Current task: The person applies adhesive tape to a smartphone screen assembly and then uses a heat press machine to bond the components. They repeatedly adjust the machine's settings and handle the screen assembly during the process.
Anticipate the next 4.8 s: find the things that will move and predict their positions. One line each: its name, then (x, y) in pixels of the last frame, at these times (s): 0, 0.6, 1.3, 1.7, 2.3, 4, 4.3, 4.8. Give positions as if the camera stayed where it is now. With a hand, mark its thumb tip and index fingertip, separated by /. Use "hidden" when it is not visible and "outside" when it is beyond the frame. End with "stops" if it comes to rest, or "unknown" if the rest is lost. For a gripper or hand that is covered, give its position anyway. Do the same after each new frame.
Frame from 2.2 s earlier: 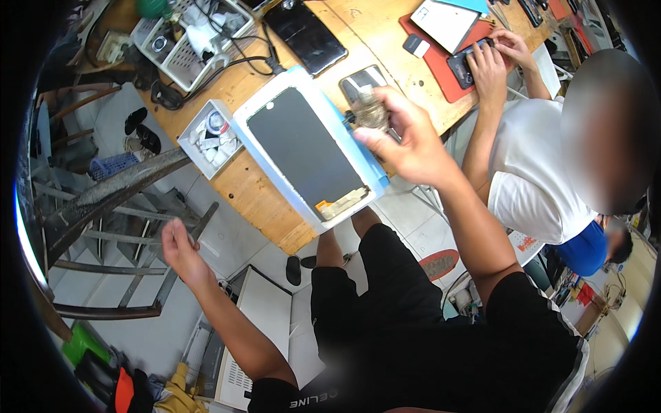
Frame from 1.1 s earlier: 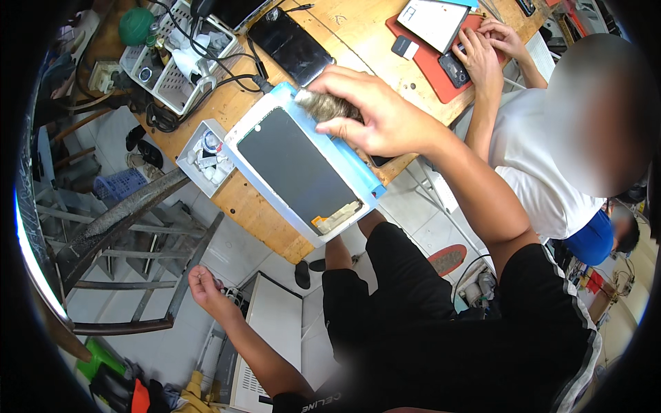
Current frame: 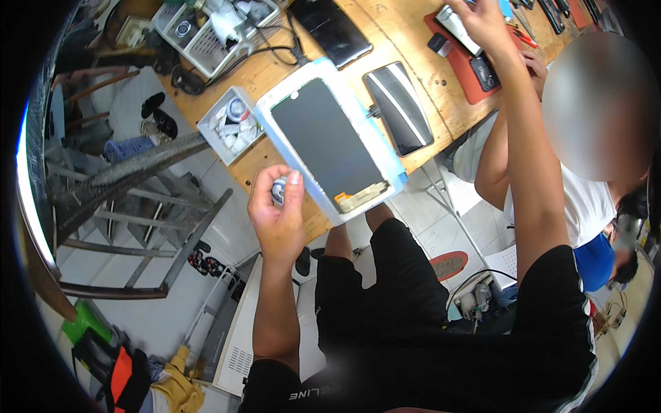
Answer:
small tape-wrapped bottle: hidden (441, 39) (474, 16) (489, 29) (442, 34) (471, 2) (473, 23) (436, 27)
small blue and white spool: (280, 190) (195, 183) (234, 168) (245, 153) (203, 184) (260, 165) (225, 144) (211, 178)
left hand: (294, 174)/(291, 175) (203, 165)/(206, 167) (248, 154)/(248, 155) (266, 133)/(263, 138) (207, 164)/(209, 165) (274, 145)/(271, 148) (239, 119)/(239, 124) (216, 158)/(218, 161)
right hand: outside (426, 55)/(431, 36) (456, 21)/(462, 10) (469, 30)/(475, 26) (421, 46)/(427, 29) (451, 5)/outside (456, 27)/(461, 17) (420, 38)/(426, 21)

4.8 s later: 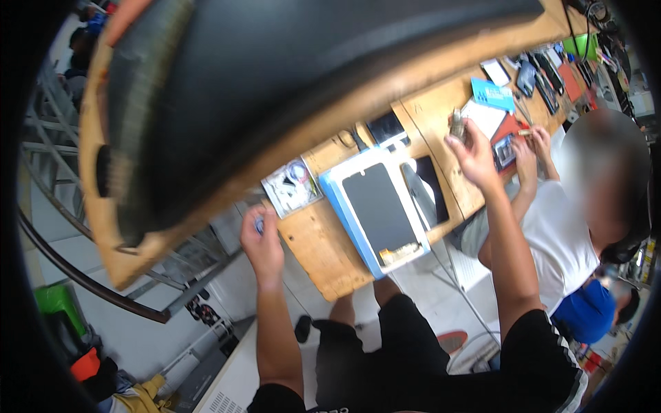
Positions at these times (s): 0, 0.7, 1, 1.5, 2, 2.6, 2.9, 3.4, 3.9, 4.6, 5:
small tape-wrapped bottle: (456, 126) (397, 143) (394, 113) (401, 97) (393, 93) (377, 121) (365, 114) (344, 101) hidden hidden hidden
small blue and white spool: (259, 224) (251, 239) (248, 246) (243, 256) (250, 266) (247, 265) (246, 265) (244, 265) (248, 255) (212, 265) (226, 256)
left hand: (268, 208)/(269, 211) (221, 250)/(224, 255) (230, 245)/(233, 249) (248, 246)/(251, 249) (256, 256)/(258, 259) (236, 266)/(237, 269) (237, 263)/(239, 266) (250, 255)/(250, 256) (256, 241)/(257, 244) (216, 251)/(218, 254) (229, 241)/(230, 244)
right hand: (445, 134)/(450, 121) (391, 160)/(391, 137) (391, 130)/(391, 106) (396, 112)/(395, 91) (386, 106)/(387, 83) (376, 137)/(370, 113) (366, 126)/(359, 106) (346, 109)/(336, 90) (340, 101)/(328, 83) (354, 148)/(339, 127) (335, 125)/(320, 102)

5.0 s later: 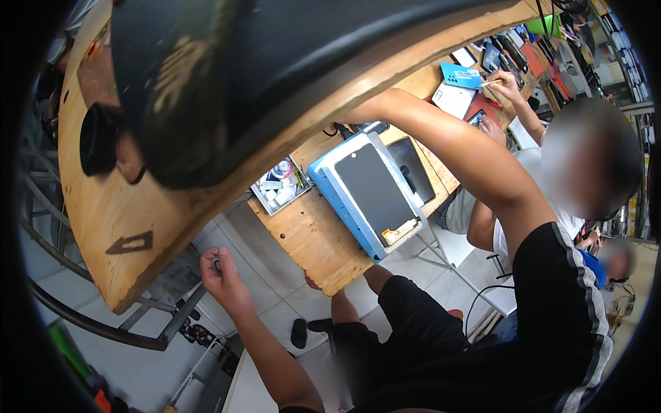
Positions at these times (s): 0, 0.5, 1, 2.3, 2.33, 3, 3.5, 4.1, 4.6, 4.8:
small tape-wrapped bottle: hidden hidden (346, 275) (330, 303) (341, 304) (298, 251) (283, 182) stops
small blue and white spool: (218, 265) (248, 302) (280, 334) hidden hidden hidden hidden hidden hidden hidden
left hand: (219, 249)/(220, 252) (190, 270)/(192, 274) (291, 329)/(283, 327) (333, 322)/(327, 315) (333, 321)/(327, 315) (299, 225)/(300, 227) (289, 166)/(273, 158) (291, 217)/(286, 199) (323, 233)/(312, 213) (333, 231)/(323, 215)
right hand: (318, 114)/(301, 93) (326, 126)/(311, 106) (332, 291)/(344, 266) (326, 300)/(340, 282) (330, 306)/(338, 286) (330, 278)/(340, 262) (367, 230)/(393, 196) (363, 221)/(390, 201) (360, 222)/(393, 190) (358, 223)/(390, 185)

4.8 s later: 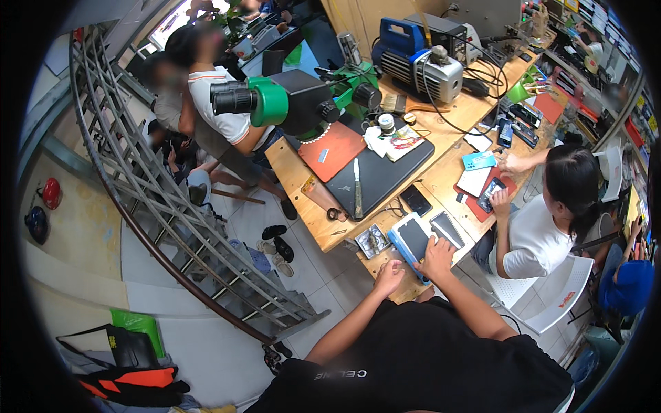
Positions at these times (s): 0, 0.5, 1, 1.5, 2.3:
smartphone screen assembly: (416, 240) (416, 242) (427, 263) (387, 253) (388, 250)
left hand: (403, 270)/(398, 262) (406, 267)/(405, 261) (414, 265)/(419, 264) (379, 250)/(384, 246) (383, 247)/(390, 245)
right hand: (416, 264)/(433, 241) (416, 265)/(434, 248) (438, 272)/(421, 273) (437, 265)/(443, 260) (425, 254)/(433, 245)

